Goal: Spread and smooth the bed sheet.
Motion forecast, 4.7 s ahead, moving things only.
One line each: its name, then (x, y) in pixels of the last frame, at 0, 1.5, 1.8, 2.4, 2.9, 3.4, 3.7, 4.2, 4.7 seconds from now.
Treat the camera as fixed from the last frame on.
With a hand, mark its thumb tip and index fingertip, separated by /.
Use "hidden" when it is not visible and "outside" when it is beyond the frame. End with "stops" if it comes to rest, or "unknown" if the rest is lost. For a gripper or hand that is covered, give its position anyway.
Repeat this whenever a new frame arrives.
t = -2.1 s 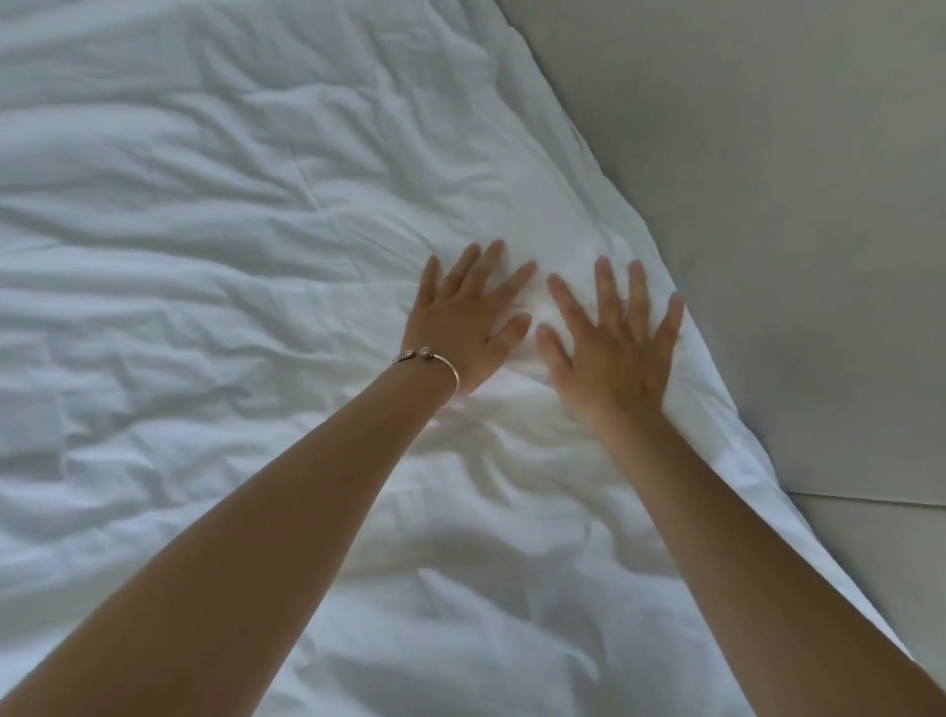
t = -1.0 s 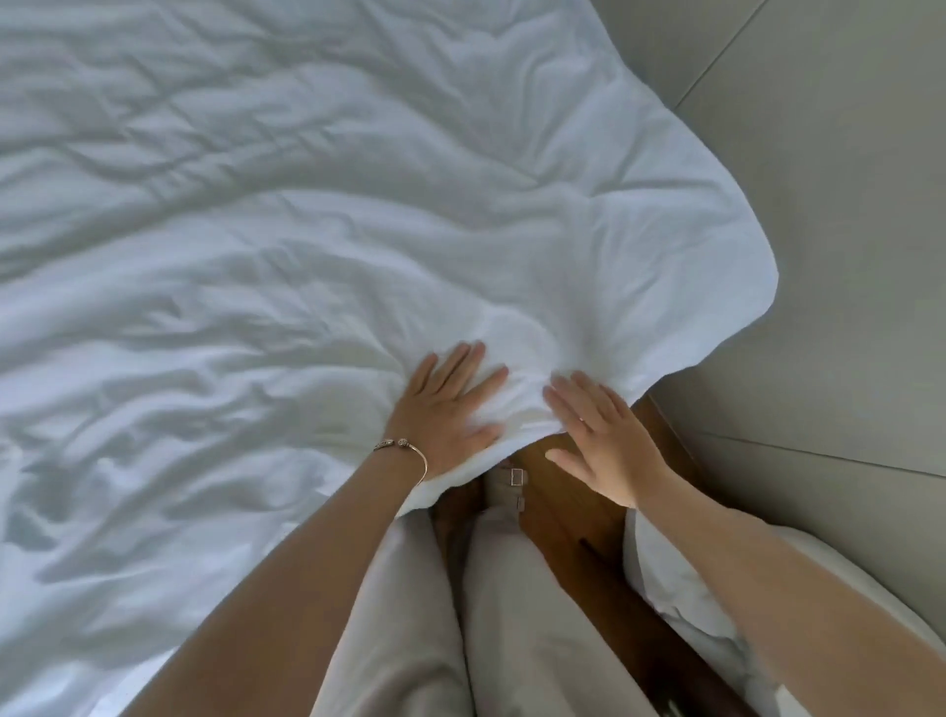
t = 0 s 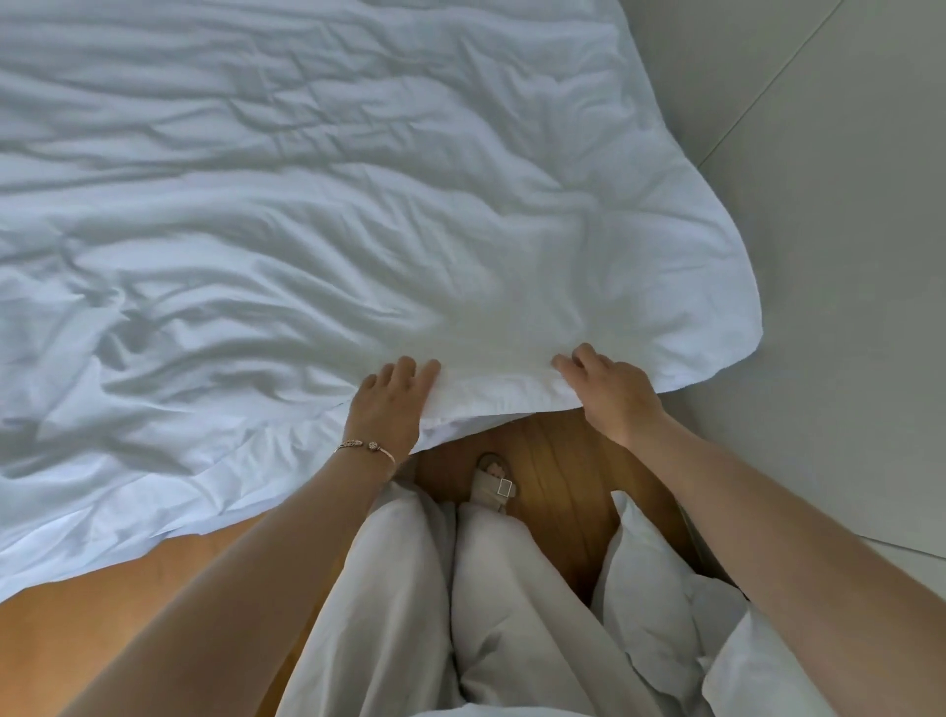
white bed sheet: (340, 222) (225, 268) (180, 285) (152, 293) (32, 336) outside outside outside outside
left hand: (390, 436)/(421, 378) (348, 468)/(364, 442) (277, 447)/(278, 441) (176, 519)/(178, 479) (31, 500)/(32, 505) outside/(15, 572) outside outside outside
right hand: (607, 411)/(572, 373) (417, 450)/(412, 446) (400, 458)/(402, 457) (235, 509)/(235, 484) (176, 497)/(168, 476) (74, 605)/(116, 547) outside outside outside

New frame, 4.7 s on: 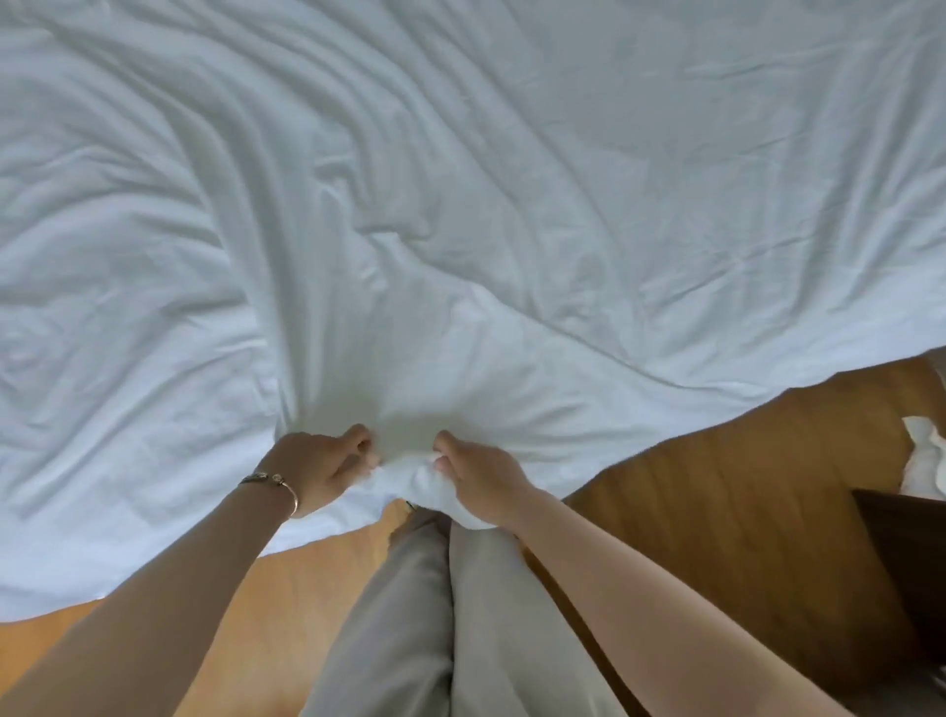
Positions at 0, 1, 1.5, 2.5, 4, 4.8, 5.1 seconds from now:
white bed sheet: (436, 251) (216, 286) (225, 243) (301, 214) (49, 354) outside outside
left hand: (377, 449)/(370, 439) (117, 538)/(126, 455) (234, 422)/(272, 387) (303, 347)/(300, 278) outside outside outside
right hand: (445, 453)/(447, 452) (244, 483)/(241, 437) (286, 429)/(265, 371) (332, 338)/(330, 305) outside/(82, 590) outside outside

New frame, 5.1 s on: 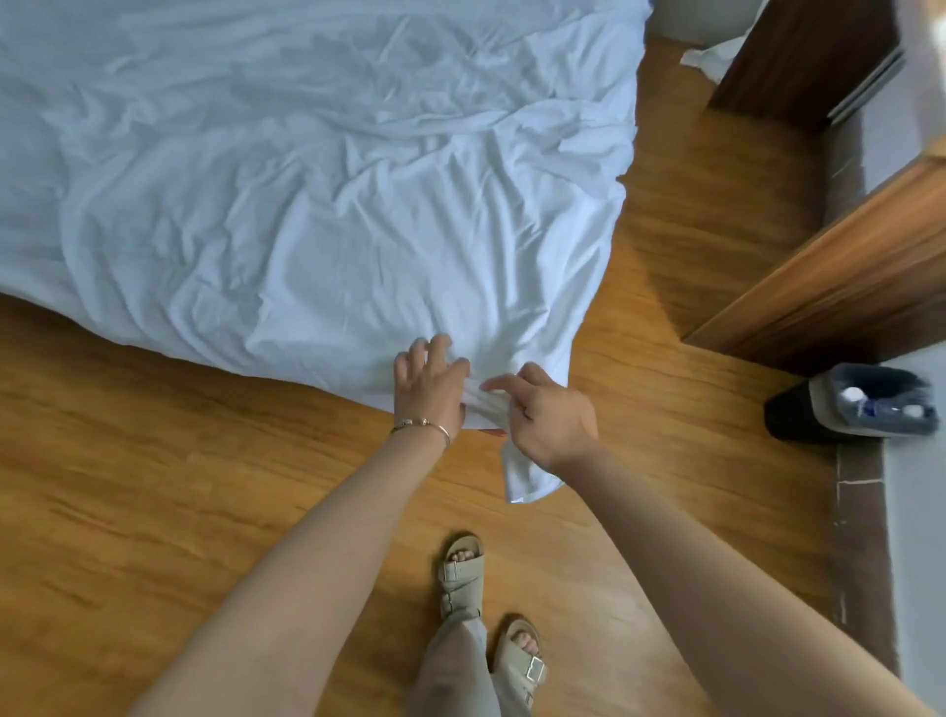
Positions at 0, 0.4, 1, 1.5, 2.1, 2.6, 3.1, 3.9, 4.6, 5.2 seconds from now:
white bed sheet: (340, 185) (320, 152) (313, 165) (300, 194) (147, 96) (144, 91) (9, 47) outside outside outside
left hand: (447, 396)/(462, 374) (423, 401)/(423, 382) (411, 456)/(443, 425) (409, 509)/(410, 482) (141, 297)/(171, 281) (93, 214)/(98, 221) outside outside outside outside
right hand: (503, 402)/(487, 368) (535, 427)/(519, 405) (546, 491)/(529, 454) (492, 523)/(509, 488) (227, 301)/(232, 301) (183, 241)/(183, 242) (28, 211)/(47, 202) outside outside outside

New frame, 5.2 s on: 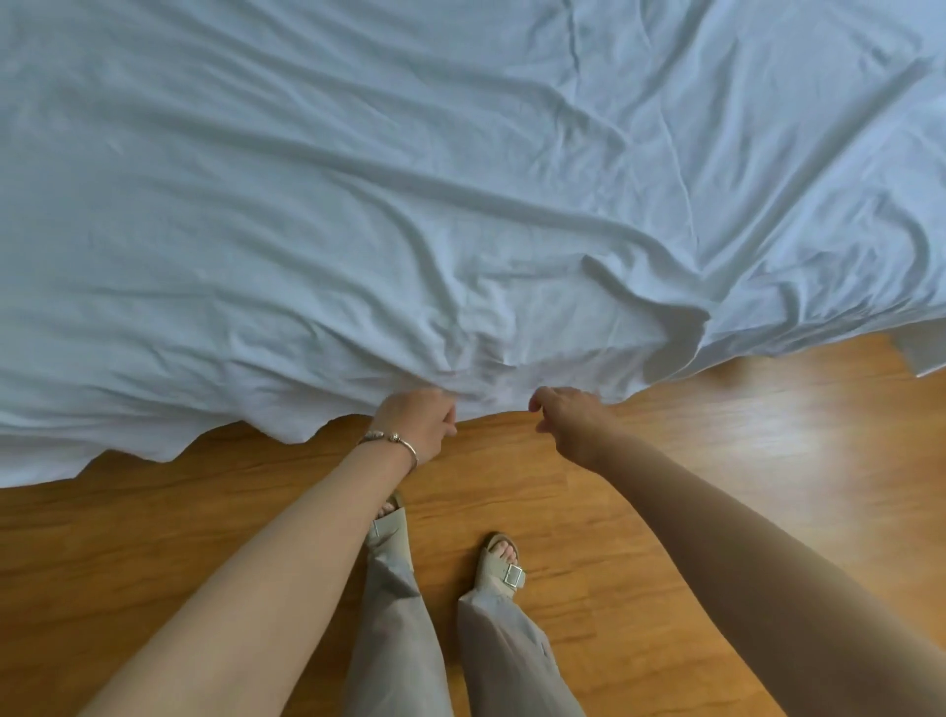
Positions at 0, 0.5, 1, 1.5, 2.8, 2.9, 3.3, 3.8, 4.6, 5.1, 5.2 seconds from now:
white bed sheet: (443, 200) (350, 179) (103, 179) outside (92, 134) (135, 140) (255, 178) (264, 139) (337, 155) (468, 163) (519, 163)
left hand: (455, 412)/(449, 416) (294, 373)/(304, 333) outside outside (32, 398)/(75, 354) (105, 388)/(136, 341) (291, 336)/(297, 335) (283, 336)/(281, 336) (269, 395)/(276, 395) (541, 343)/(550, 301) (613, 355)/(618, 297)
right hand: (548, 420)/(531, 404) (396, 381)/(397, 341) (24, 379)/(12, 334) (27, 369)/(11, 361) (154, 391)/(162, 343) (226, 383)/(223, 330) (395, 325)/(395, 323) (434, 318)/(432, 315) (428, 376)/(418, 377) (686, 336)/(652, 289) (743, 330)/(710, 277)

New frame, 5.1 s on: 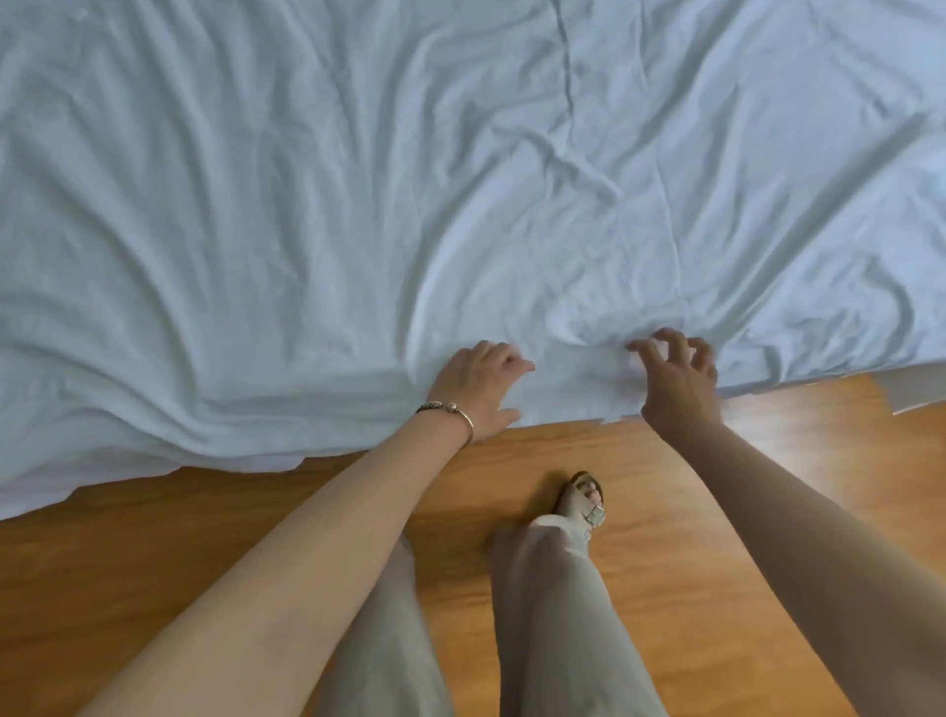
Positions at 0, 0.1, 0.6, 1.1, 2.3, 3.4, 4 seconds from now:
white bed sheet: (451, 214) (505, 214) (670, 214) (707, 169) (936, 198) outside outside
left hand: (521, 409)/(532, 364) (593, 420)/(601, 359) (704, 380)/(699, 377) (834, 337)/(832, 306) outside outside outside
right hand: (668, 401)/(636, 349) (726, 394)/(696, 337) (792, 340)/(783, 332) (879, 338)/(885, 289) outside outside outside

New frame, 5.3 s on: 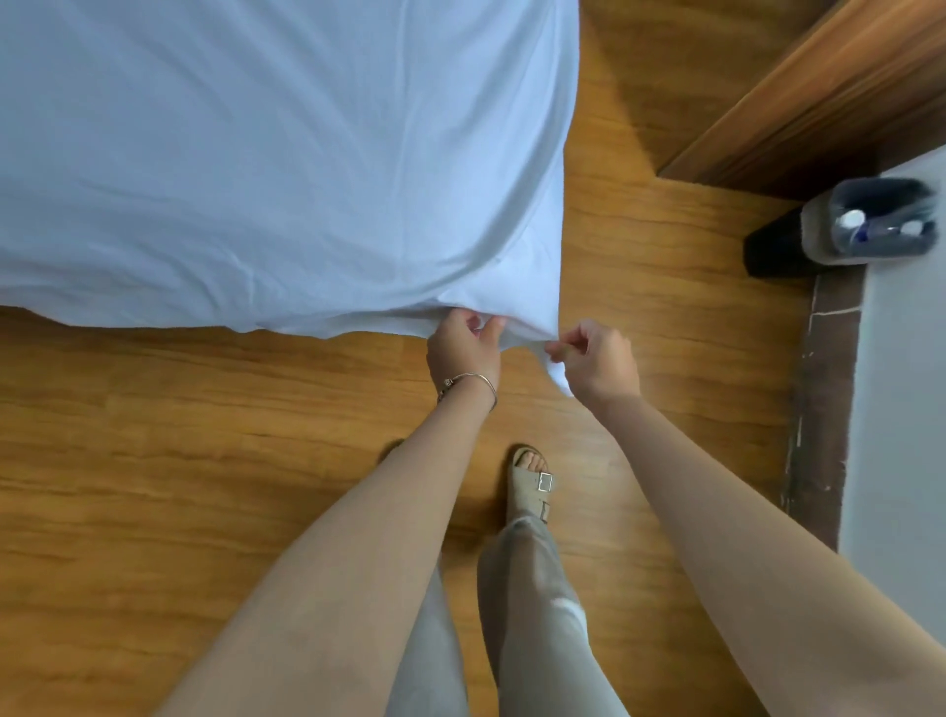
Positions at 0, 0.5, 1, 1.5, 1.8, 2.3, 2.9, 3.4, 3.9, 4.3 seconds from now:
white bed sheet: (296, 163) (331, 167) (293, 149) (169, 11) outside outside outside outside outside outside
left hand: (498, 319)/(481, 319) (537, 349)/(541, 375) (462, 257)/(443, 237) (357, 196)/(366, 192) (285, 59)/(240, 8) (301, 103)/(297, 109) (189, 141)/(143, 96) outside outside outside
right hand: (553, 346)/(559, 353) (614, 383)/(622, 387) (547, 286)/(537, 254) (423, 192)/(403, 198) (293, 25)/outside (354, 103)/(349, 110) (241, 150)/(217, 114) outside outside outside

